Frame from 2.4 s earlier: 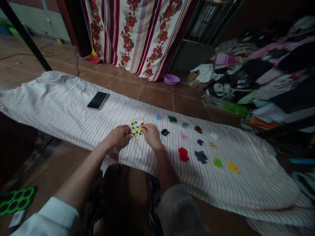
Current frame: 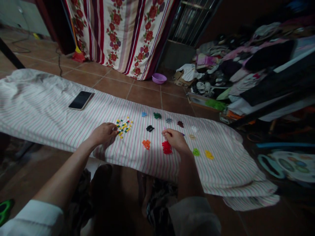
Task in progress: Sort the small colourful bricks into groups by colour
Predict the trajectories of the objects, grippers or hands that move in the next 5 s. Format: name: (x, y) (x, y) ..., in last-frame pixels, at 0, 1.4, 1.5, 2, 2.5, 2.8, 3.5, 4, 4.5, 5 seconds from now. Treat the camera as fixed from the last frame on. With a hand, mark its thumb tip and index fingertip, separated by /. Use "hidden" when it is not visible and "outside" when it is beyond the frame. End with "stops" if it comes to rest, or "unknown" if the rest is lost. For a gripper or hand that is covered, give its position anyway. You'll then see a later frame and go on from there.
small yellow brick: hidden hidden hidden (138, 125) (144, 130) (148, 134) (157, 136) (184, 132) (211, 152) (211, 154)
right hand: (167, 134)/(162, 134) (129, 131)/(126, 132) (129, 131)/(126, 132) (140, 127)/(136, 127) (150, 130)/(147, 130) (151, 135)/(147, 134) (159, 137)/(154, 135) (186, 134)/(183, 132) (216, 152)/(214, 150) (215, 157)/(210, 154)

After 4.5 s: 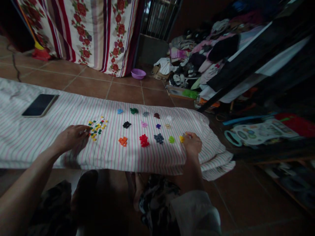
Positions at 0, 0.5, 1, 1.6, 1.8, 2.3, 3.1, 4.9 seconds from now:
small yellow brick: hidden hidden hidden hidden hidden hidden (102, 124) (182, 136)
right hand: (187, 136)/(186, 134) (187, 140)/(184, 138) (188, 134)/(187, 129) (134, 121)/(129, 118) (118, 125)/(113, 124) (103, 128)/(100, 128) (104, 127)/(102, 127) (185, 138)/(183, 135)

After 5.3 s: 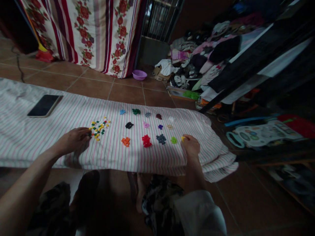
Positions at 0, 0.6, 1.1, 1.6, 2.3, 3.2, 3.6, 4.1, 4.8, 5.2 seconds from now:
small yellow brick: hidden hidden hidden hidden (107, 123) (142, 117) (169, 124) (187, 136) hidden hidden
left hand: (89, 137)/(92, 134) (89, 136)/(92, 134) (90, 135)/(93, 133) (91, 135)/(95, 134) (91, 136)/(94, 134) (91, 136)/(94, 134) (91, 136)/(94, 135) (91, 136)/(93, 135) (90, 136)/(93, 135) (92, 128)/(94, 127)
right hand: (186, 139)/(184, 136) (186, 135)/(184, 131) (154, 121)/(150, 118) (117, 125)/(111, 123) (109, 126)/(106, 125) (142, 119)/(139, 117) (171, 126)/(168, 123) (190, 137)/(189, 135) (191, 137)/(189, 133) (160, 120)/(158, 117)

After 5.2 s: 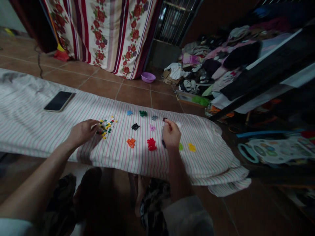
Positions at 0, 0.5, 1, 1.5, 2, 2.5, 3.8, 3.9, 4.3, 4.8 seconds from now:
small yellow brick: hidden hidden hidden hidden (117, 122) (117, 122) (142, 119) (149, 120) (184, 132) (194, 145)

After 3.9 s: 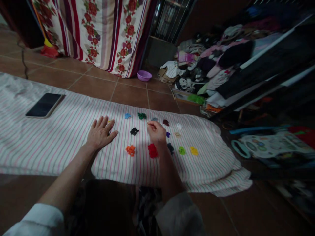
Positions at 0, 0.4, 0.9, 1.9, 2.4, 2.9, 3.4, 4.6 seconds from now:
small yellow brick: (149, 124) (186, 135) (196, 148) hidden hidden hidden hidden hidden
bunch of small yellow bricks: hidden hidden hidden hidden hidden hidden (105, 139) (198, 140)
left hand: (116, 132)/(114, 121) (115, 130)/(117, 124) (115, 142)/(116, 132) (113, 139)/(115, 132) (104, 133)/(109, 130) (100, 125)/(106, 128) (104, 129)/(108, 133) (118, 135)/(117, 131)
right hand: (150, 125)/(148, 124) (187, 136)/(184, 133) (200, 150)/(196, 146) (169, 128)/(166, 124) (122, 133)/(117, 132) (97, 143)/(94, 140) (105, 142)/(102, 146) (197, 140)/(194, 138)

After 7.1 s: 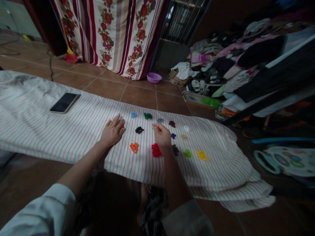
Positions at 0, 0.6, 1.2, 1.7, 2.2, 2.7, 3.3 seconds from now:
small red brick: (116, 127) (116, 127) (117, 126) (122, 126) (154, 141) (162, 146) hidden
left hand: (125, 129)/(124, 121) (114, 129)/(116, 121) (110, 127)/(113, 119) (111, 133)/(117, 127) (116, 135)/(118, 127) (118, 132)/(120, 126) (112, 130)/(115, 125)
right hand: (156, 128)/(151, 125) (130, 131)/(125, 129) (126, 129)/(121, 126) (130, 128)/(127, 127) (159, 144)/(156, 144) (163, 144)/(157, 146) (143, 134)/(137, 134)

